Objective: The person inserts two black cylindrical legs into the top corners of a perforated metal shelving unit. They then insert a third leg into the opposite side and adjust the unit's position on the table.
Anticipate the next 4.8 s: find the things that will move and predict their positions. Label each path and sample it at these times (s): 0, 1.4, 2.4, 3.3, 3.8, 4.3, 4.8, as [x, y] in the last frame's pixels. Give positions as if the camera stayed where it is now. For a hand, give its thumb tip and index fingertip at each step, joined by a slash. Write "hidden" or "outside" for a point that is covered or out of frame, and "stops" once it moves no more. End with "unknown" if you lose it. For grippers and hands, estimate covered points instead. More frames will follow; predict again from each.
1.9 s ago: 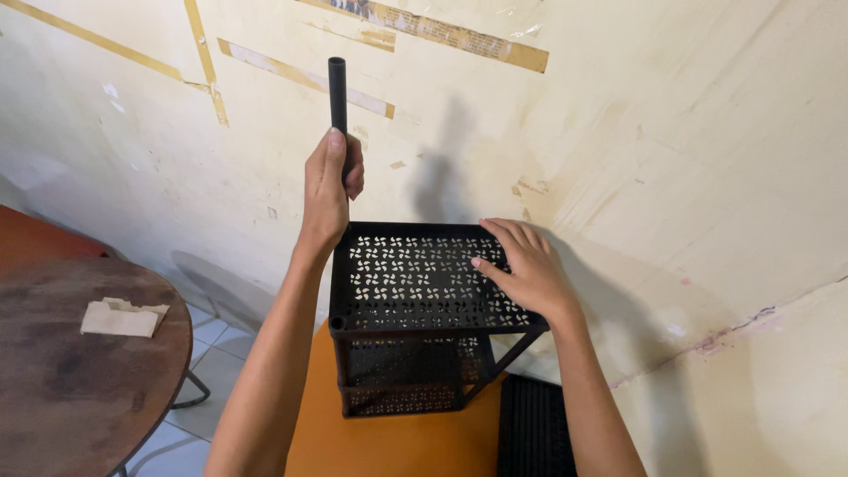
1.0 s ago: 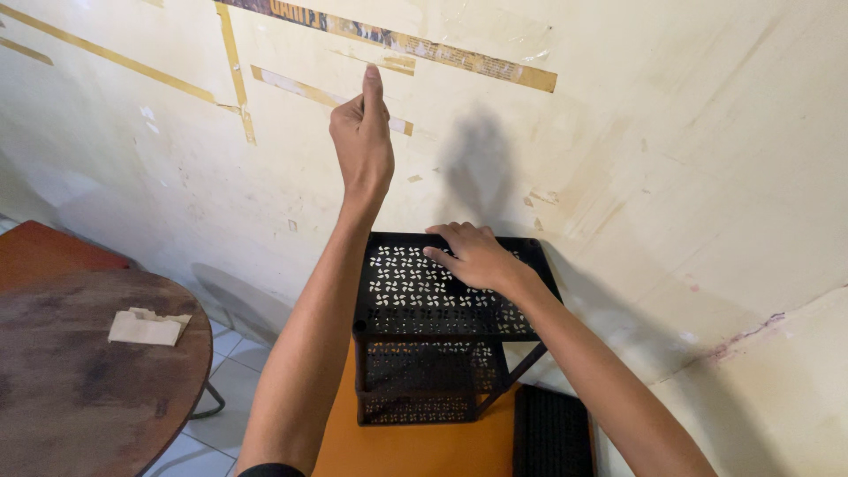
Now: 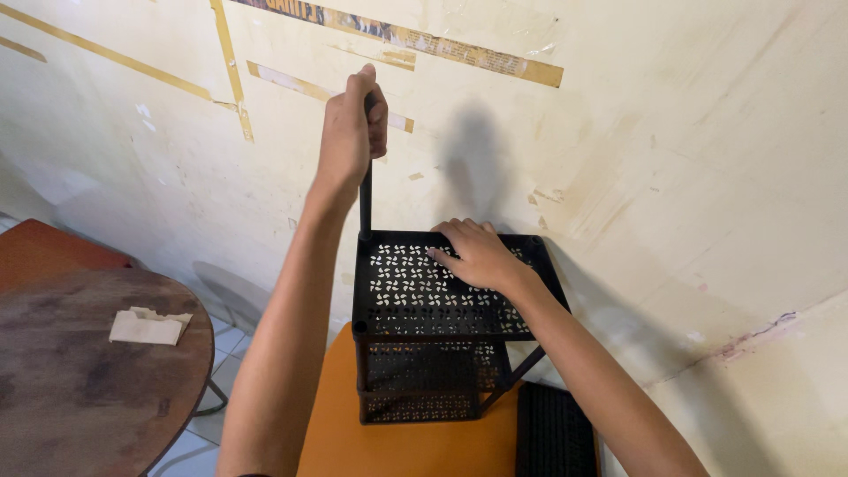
black cylindrical leg: [367, 164] [366, 154] [390, 186] stops
black cylindrical leg: hidden hidden hidden hidden hidden [599, 441] [652, 345]
left hand: [363, 67]/[363, 122] [356, 175]/[370, 209] [420, 215]/[363, 179] [582, 459]/[587, 441] [571, 460]/[574, 439] [584, 433]/[593, 419] [655, 381]/[668, 354]
right hand: [431, 251]/[438, 232] [430, 250]/[436, 232] [569, 295]/[560, 274] [604, 457]/[603, 442] [588, 466]/[591, 449] [599, 448]/[601, 438] [639, 361]/[628, 343]

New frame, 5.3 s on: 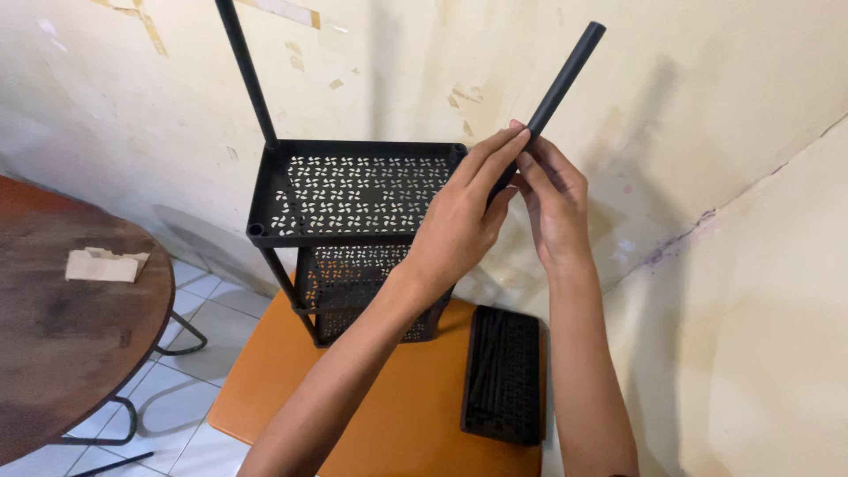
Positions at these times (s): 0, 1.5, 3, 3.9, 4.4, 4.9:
black perforated shelving unit: [360, 236] [382, 236] [379, 240] [376, 242] [368, 233] [370, 240]
black cylindrical leg: [245, 66] [245, 66] [245, 66] [245, 66] [216, 42] [214, 43]
black cylindrical leg: [541, 117] [484, 55] [482, 65] [486, 58] [462, 52] [458, 57]
left hand: [511, 194]/[526, 129] [417, 168]/[422, 135] [423, 177]/[424, 144] [418, 166]/[419, 128] [215, 8]/[221, 22] [215, 22]/[235, 69]
right hand: [525, 157]/[516, 131] [460, 96]/[471, 58] [463, 53]/[465, 92] [479, 18]/[466, 41] [456, 13]/[448, 38] [444, 16]/[462, 56]

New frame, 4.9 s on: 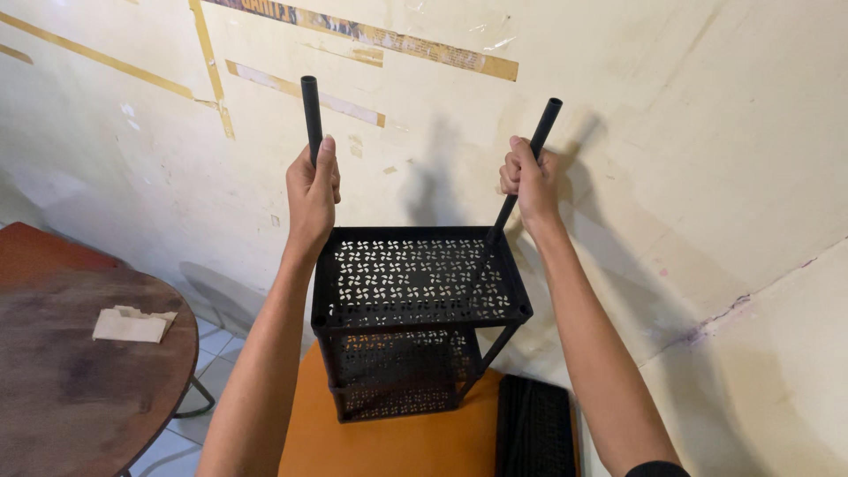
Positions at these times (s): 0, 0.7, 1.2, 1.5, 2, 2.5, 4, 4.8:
right hand: [515, 137]/[528, 169] [512, 164]/[518, 204] [512, 174]/[510, 179] [516, 167]/[512, 194] [495, 188]/[510, 182] [502, 168]/[522, 200] [508, 172]/[507, 194] [504, 174]/[502, 189]

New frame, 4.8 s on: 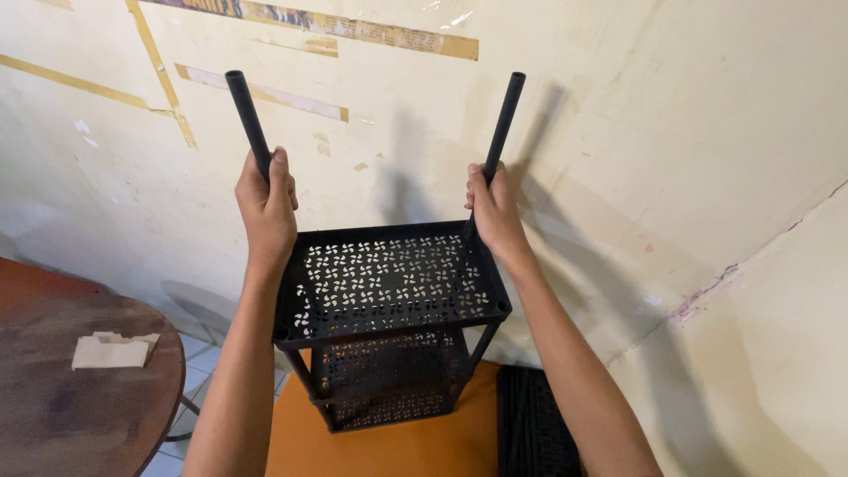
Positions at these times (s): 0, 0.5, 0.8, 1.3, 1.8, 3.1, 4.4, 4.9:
left hand: [280, 150]/[287, 165] [275, 152]/[287, 176] [269, 147]/[277, 185] [268, 142]/[272, 183] [271, 146]/[276, 185] [273, 151]/[286, 185] [272, 152]/[289, 179] [285, 159]/[294, 176]
right hand: [473, 164]/[473, 179] [476, 165]/[495, 196] [473, 167]/[492, 195] [481, 158]/[481, 170] [479, 151]/[498, 187] [471, 157]/[481, 185] [472, 175]/[477, 180] [474, 168]/[493, 194]

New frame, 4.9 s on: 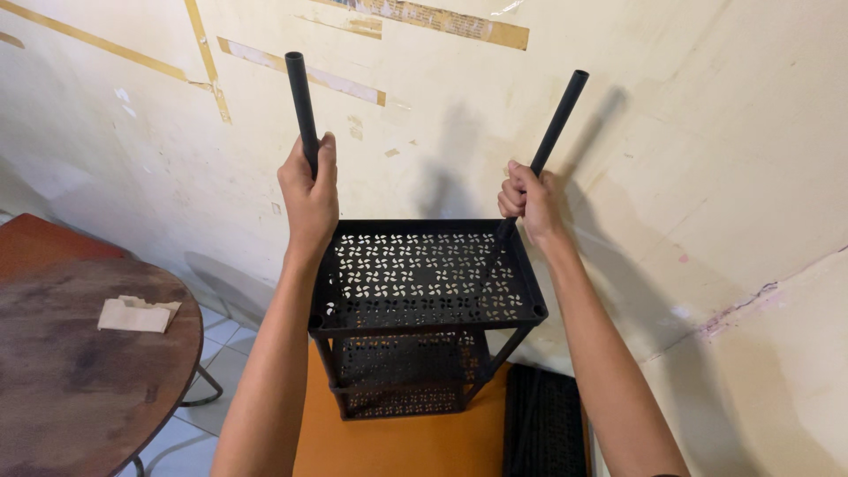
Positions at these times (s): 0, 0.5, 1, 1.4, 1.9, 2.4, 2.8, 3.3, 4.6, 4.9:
left hand: [329, 141]/[335, 158] [299, 65]/[320, 100] [286, 43]/[308, 102] [286, 36]/[302, 102] [296, 67]/[326, 116] [305, 138]/[324, 180] [301, 132]/[318, 183] [304, 135]/[325, 179] [307, 137]/[330, 178] [316, 137]/[325, 178]
right hand: [513, 163]/[530, 190] [589, 63]/[550, 90] [583, 51]/[571, 104] [543, 98]/[536, 124] [547, 142]/[543, 176] [530, 163]/[531, 197] [522, 159]/[542, 191] [526, 168]/[536, 207] [517, 171]/[511, 172] [513, 166]/[518, 196]

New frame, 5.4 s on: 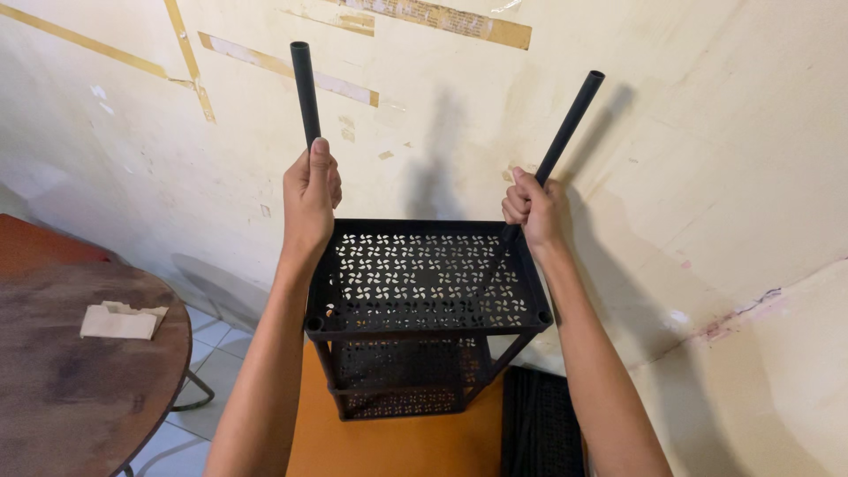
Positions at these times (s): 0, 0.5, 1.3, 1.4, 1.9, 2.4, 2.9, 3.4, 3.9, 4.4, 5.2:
left hand: [316, 143]/[327, 181] [311, 141]/[316, 190] [311, 143]/[334, 188] [300, 126]/[334, 159] [284, 17]/[310, 88] [287, 25]/[301, 90] [286, 24]/[302, 95] [282, 81]/[327, 127] [294, 83]/[320, 134] [281, 88]/[308, 147] [296, 127]/[314, 180]
right hand: [519, 169]/[537, 202] [518, 166]/[528, 200] [551, 130]/[537, 148] [585, 104]/[558, 120] [605, 49]/[578, 105] [593, 82]/[558, 122] [527, 146]/[532, 182] [523, 153]/[537, 183] [521, 153]/[538, 183] [521, 155]/[539, 185] [525, 151]/[517, 169]

